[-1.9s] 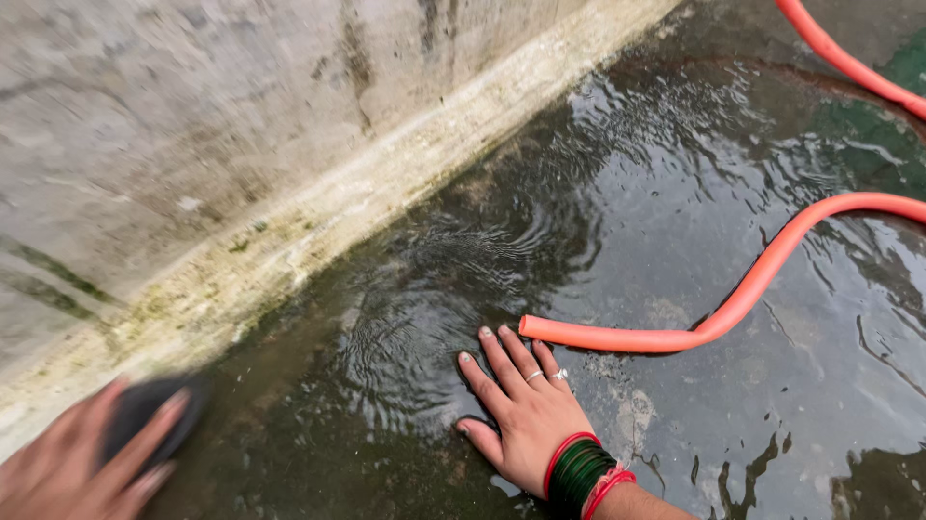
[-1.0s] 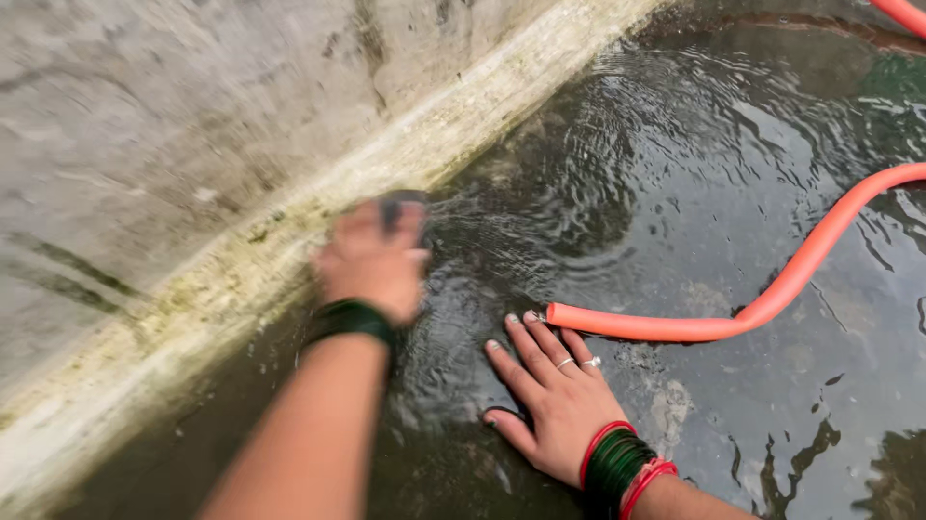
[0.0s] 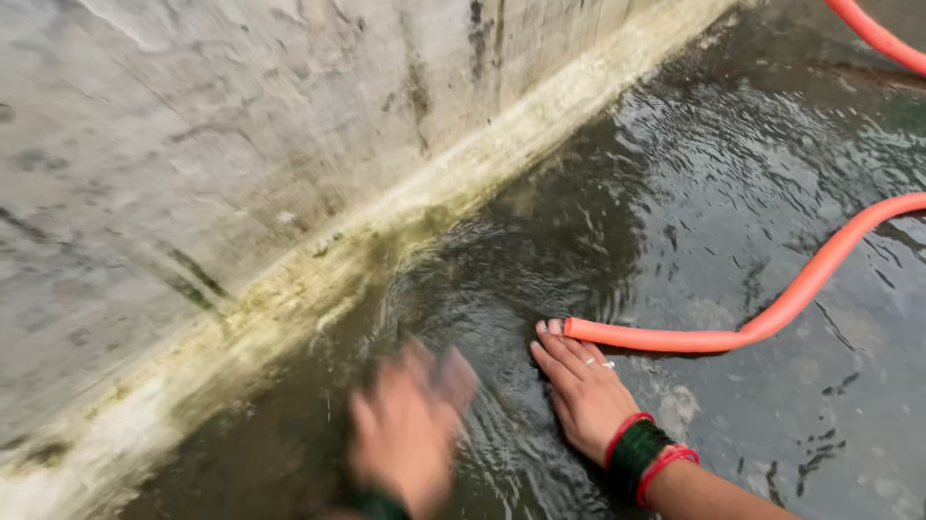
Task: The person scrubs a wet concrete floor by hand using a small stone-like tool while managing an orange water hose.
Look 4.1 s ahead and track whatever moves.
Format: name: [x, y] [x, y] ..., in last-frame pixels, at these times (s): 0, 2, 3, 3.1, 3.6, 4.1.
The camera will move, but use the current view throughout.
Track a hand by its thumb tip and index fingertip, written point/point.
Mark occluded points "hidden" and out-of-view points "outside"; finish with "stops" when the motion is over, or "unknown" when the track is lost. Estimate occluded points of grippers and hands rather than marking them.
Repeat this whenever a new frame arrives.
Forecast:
dark grey oval scrubbing stone: [441, 381] [513, 396] [586, 307] [513, 287] [659, 336] [520, 396]
orange water hose: [836, 248] [836, 248] outside outside outside outside
left hand: [444, 420]/[428, 366] [510, 457]/[491, 411] [596, 324]/[599, 305] [553, 309]/[545, 278] [615, 345]/[587, 279] [482, 349]/[448, 309]
right hand: [558, 389]/[540, 346] [604, 447]/[603, 389] outside [912, 473]/outside [662, 354]/[693, 310] [531, 423]/[529, 383]

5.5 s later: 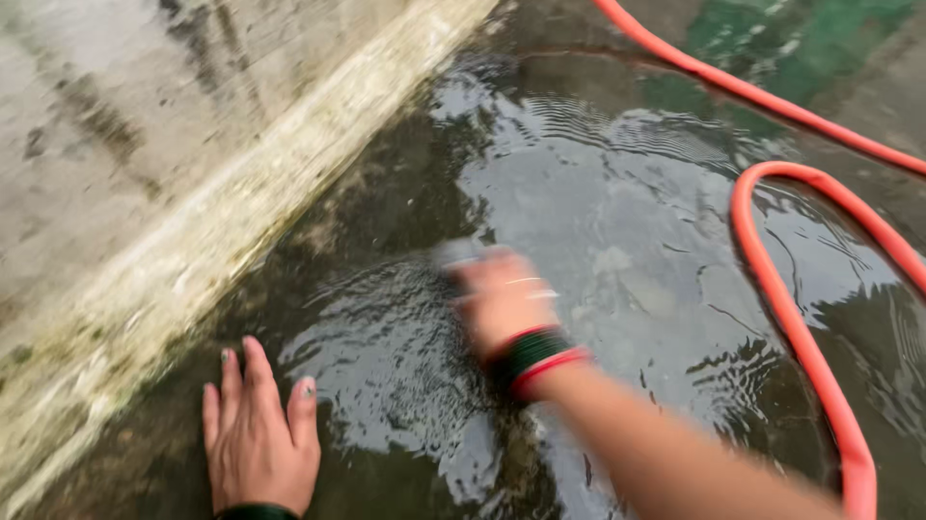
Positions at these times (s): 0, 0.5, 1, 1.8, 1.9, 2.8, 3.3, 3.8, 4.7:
dark grey oval scrubbing stone: [466, 269] outside outside outside outside [682, 494] outside outside outside
left hand: [306, 397]/[243, 351] [313, 391]/[270, 344] outside/[414, 491] outside outside outside outside outside outside
right hand: [474, 312]/[469, 297] outside/[423, 492] outside outside outside outside/[661, 505] outside outside outside

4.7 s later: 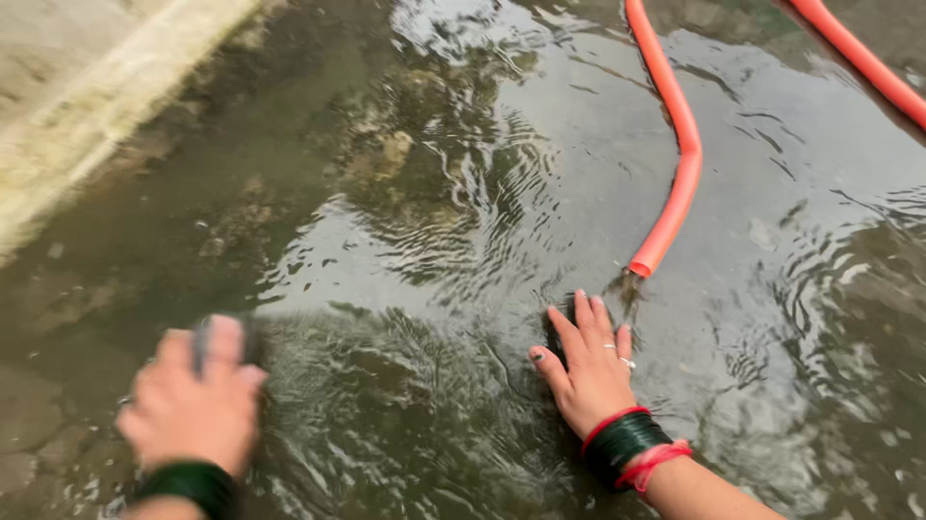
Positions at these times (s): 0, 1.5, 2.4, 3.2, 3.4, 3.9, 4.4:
dark grey oval scrubbing stone: [220, 351] [244, 300] [543, 258] [295, 336] [289, 336] [248, 337] [328, 362]
left hand: [268, 380]/[248, 339] [243, 355]/[218, 312] [528, 289]/[535, 244] [325, 375]/[315, 331] [319, 364]/[273, 336] [303, 348]/[269, 354] [354, 376]/[327, 371]
right hand: [537, 354]/[554, 310] [530, 364]/[546, 322] [538, 385]/[554, 326] [641, 365]/[667, 321] [603, 348]/[636, 314] [601, 341]/[634, 310] [599, 342]/[629, 307]

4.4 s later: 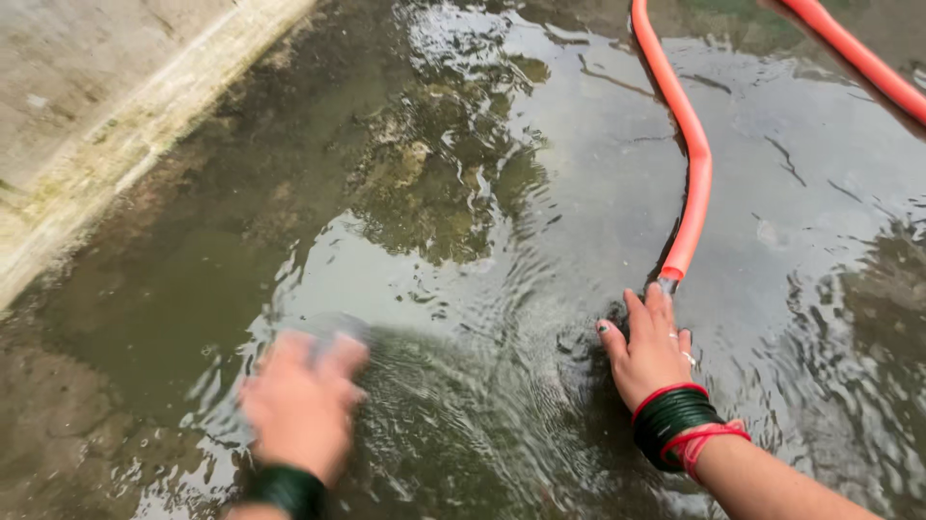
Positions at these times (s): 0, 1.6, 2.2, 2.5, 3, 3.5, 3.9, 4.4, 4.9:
dark grey oval scrubbing stone: [333, 351] [505, 500] [435, 407] [623, 399] [625, 375] [377, 331] [421, 342] [398, 379] [453, 334]
left hand: [359, 364]/[332, 361] [490, 506]/[490, 482] [430, 455]/[459, 414] [619, 440]/[632, 396] [610, 408]/[606, 372] [401, 370]/[400, 319] [438, 400]/[453, 340] [242, 437]/[285, 346] [443, 349]/[451, 265]
right hand: [601, 327]/[631, 292] [590, 351]/[605, 312] [657, 268]/[648, 247] [738, 270]/[728, 262] [682, 274]/[670, 254] [630, 286]/[622, 267] [519, 327]/[504, 287] [422, 421]/[391, 384] [456, 371]/[457, 315]

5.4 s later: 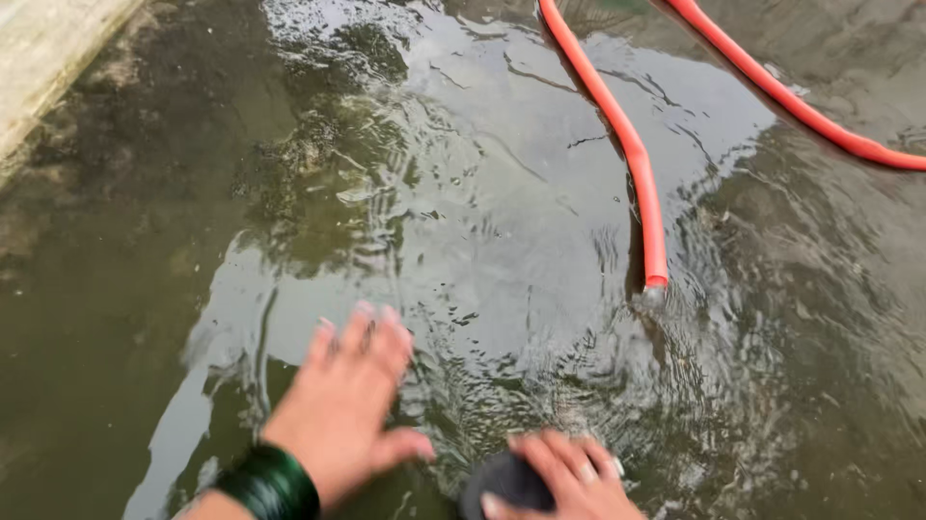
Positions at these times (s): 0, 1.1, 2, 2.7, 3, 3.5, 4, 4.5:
dark grey oval scrubbing stone: [506, 488] [436, 404] [309, 398] outside outside outside outside [289, 444]
left hand: [424, 448]/[400, 339] outside/[364, 401] [293, 460]/[262, 384] [266, 447]/[228, 382] [245, 442]/[214, 368] [119, 451]/[86, 389] [92, 440]/[60, 378] [293, 486]/[255, 378]
right hand: [513, 506]/[474, 486] [472, 453]/[421, 415] [337, 441]/[286, 421] outside outside outside outside [269, 440]/[230, 390]

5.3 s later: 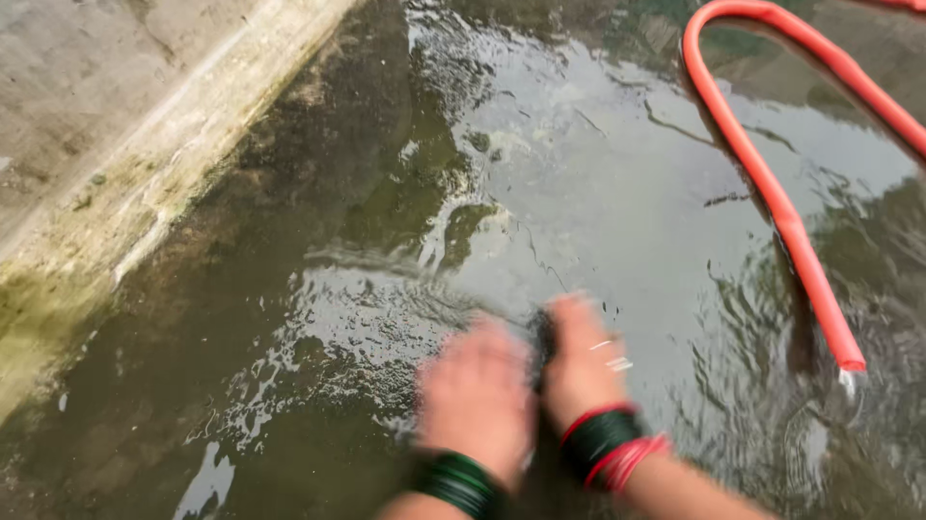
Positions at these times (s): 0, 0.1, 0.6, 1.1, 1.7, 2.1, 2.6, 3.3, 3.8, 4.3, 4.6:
dark grey oval scrubbing stone: [514, 354] [552, 405] [496, 233] [331, 138] [431, 154] [504, 224] [707, 369] [885, 390] [886, 368] [864, 469] outside
orange water hose: [734, 133] [734, 133] [734, 133] [734, 133] [734, 133] [734, 133] [734, 133] [734, 133] [734, 133] [744, 116] [770, 103]
left hand: [495, 394]/[473, 329] [532, 426]/[529, 364] [498, 248]/[483, 222] [361, 150]/[331, 131] [449, 169]/[428, 137] [536, 249]/[515, 225] [705, 425]/[672, 366] outside/[765, 429] [727, 307]/[775, 276] [799, 362]/[788, 356] [865, 407]/outside
right hand: [562, 362]/[551, 307] [600, 334]/[606, 280] [576, 339]/[596, 279] [574, 373]/[617, 289] [578, 373]/[617, 292] [612, 370]/[649, 288] [707, 380]/[711, 357] [849, 433]/[859, 382] [858, 404]/[881, 353] outside/[861, 474] [884, 510]/[910, 461]

